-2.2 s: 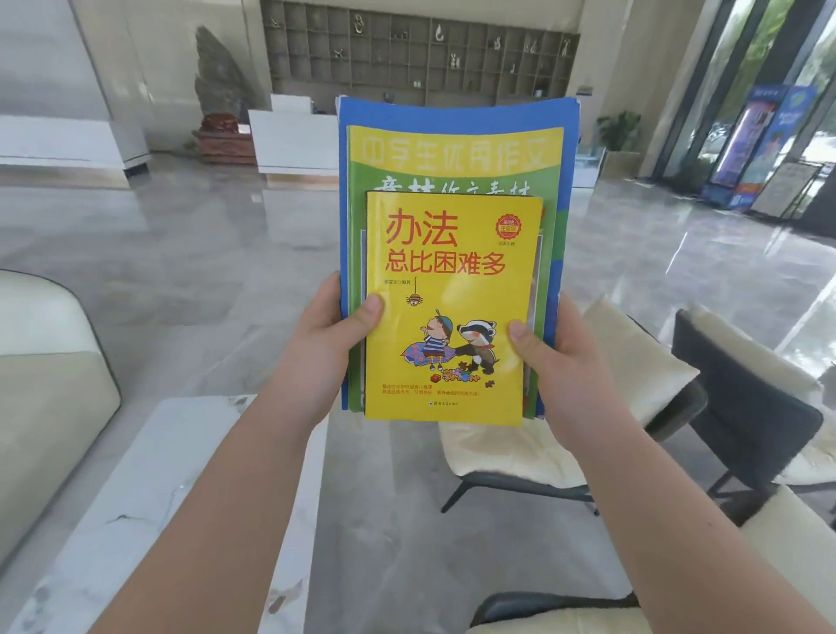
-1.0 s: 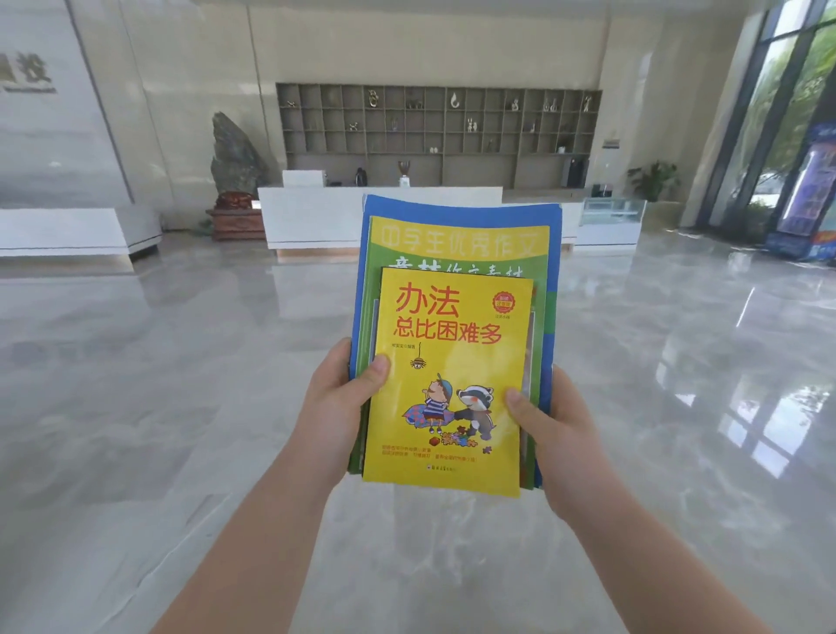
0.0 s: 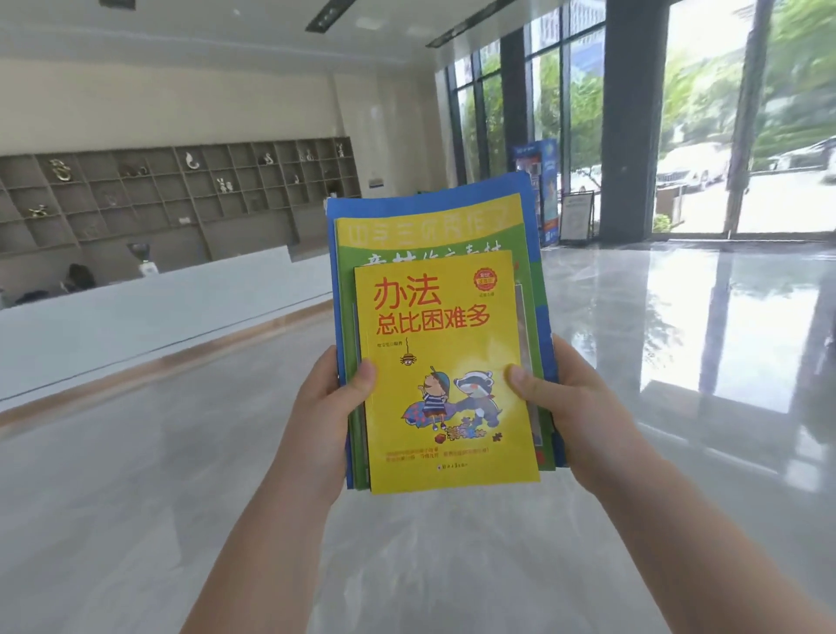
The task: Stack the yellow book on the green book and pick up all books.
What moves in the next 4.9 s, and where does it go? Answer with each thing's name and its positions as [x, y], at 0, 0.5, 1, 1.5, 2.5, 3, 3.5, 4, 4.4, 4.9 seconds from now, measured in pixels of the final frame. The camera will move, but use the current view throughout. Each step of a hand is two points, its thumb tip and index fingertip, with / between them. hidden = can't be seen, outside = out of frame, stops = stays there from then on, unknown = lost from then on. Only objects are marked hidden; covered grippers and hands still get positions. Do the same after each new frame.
stack of books with yellow cover in front: [444, 340] [418, 249] [435, 223] [443, 214] [457, 211] [443, 209] [444, 208] [436, 203] [431, 202] [438, 201]
left hand: [372, 363]/[381, 342] [387, 261]/[391, 252] [415, 227]/[418, 224] [430, 218]/[431, 215] [447, 213]/[449, 212] [435, 211]/[437, 209] [437, 209]/[438, 208] [430, 204]/[431, 203] [425, 203]/[426, 203] [433, 202]/[434, 201]
right hand: [509, 368]/[502, 339] [446, 257]/[442, 247] [452, 232]/[451, 224] [456, 220]/[455, 215] [464, 212]/[464, 210] [450, 209]/[450, 208] [449, 208]/[449, 207] [442, 203]/[442, 202] [436, 203]/[435, 202] [442, 201]/[442, 200]

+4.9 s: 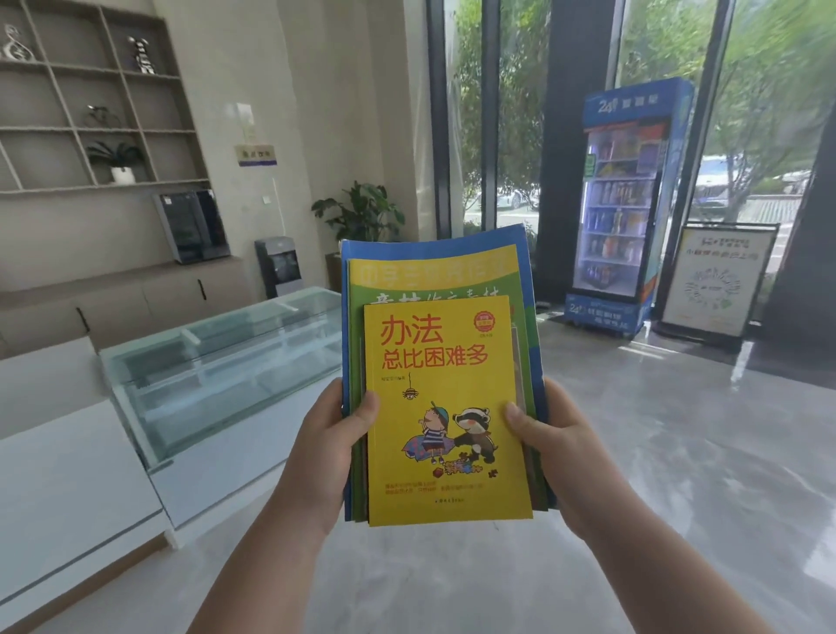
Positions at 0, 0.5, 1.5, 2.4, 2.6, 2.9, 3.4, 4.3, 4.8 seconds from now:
stack of books with yellow cover in front: [445, 382] [416, 267] [430, 220] [393, 205] [373, 206] [344, 207] [295, 209] [188, 221] [118, 231]
left hand: [373, 391]/[389, 373] [385, 272]/[391, 266] [417, 224]/[419, 220] [385, 208]/[386, 206] [367, 209]/[366, 207] [339, 210]/[339, 209] [292, 212]/[290, 212] [190, 222]/[188, 222] [122, 231]/[118, 232]
right hand: [507, 399]/[502, 377] [443, 275]/[441, 268] [444, 223]/[443, 220] [403, 206]/[401, 204] [382, 208]/[381, 206] [352, 208]/[350, 207] [302, 211]/[299, 209] [191, 224]/[190, 221] [123, 235]/[120, 232]

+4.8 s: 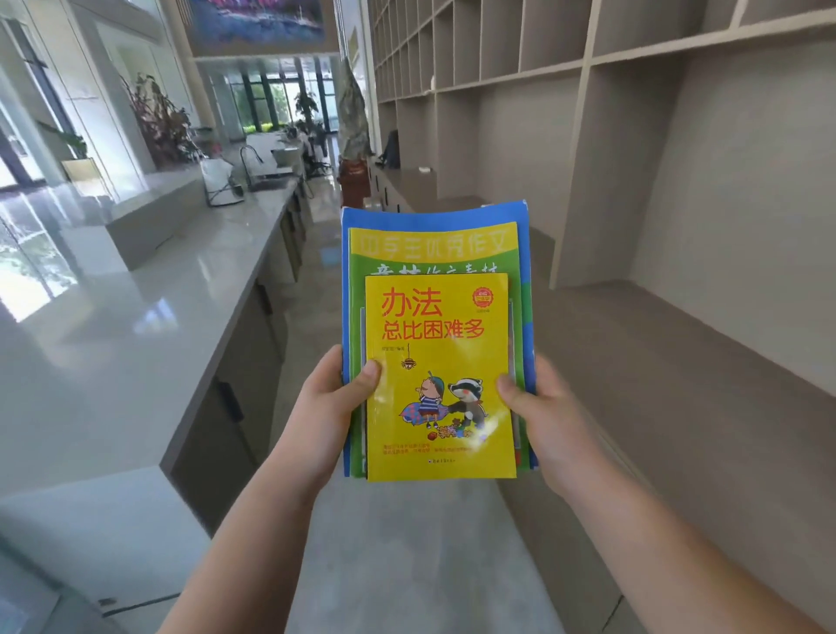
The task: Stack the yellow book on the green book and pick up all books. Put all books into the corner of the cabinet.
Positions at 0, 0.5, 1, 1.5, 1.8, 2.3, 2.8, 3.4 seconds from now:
stack of books with yellow cover in front: [439, 345] [430, 243] [531, 211] [587, 214] [589, 233] [598, 236] [599, 249] [602, 255]
left hand: [375, 364]/[387, 354] [394, 246]/[399, 245] [501, 208]/[510, 209] [563, 210]/[575, 212] [566, 231]/[577, 242] [590, 250]/[590, 248] [587, 269]/[589, 268] [577, 278]/[576, 284]
right hand: [496, 375]/[491, 353] [459, 264]/[457, 250] [548, 233]/[552, 222] [597, 230]/[606, 223] [592, 239]/[610, 244] [578, 260]/[599, 251] [582, 274]/[603, 261] [575, 280]/[600, 272]

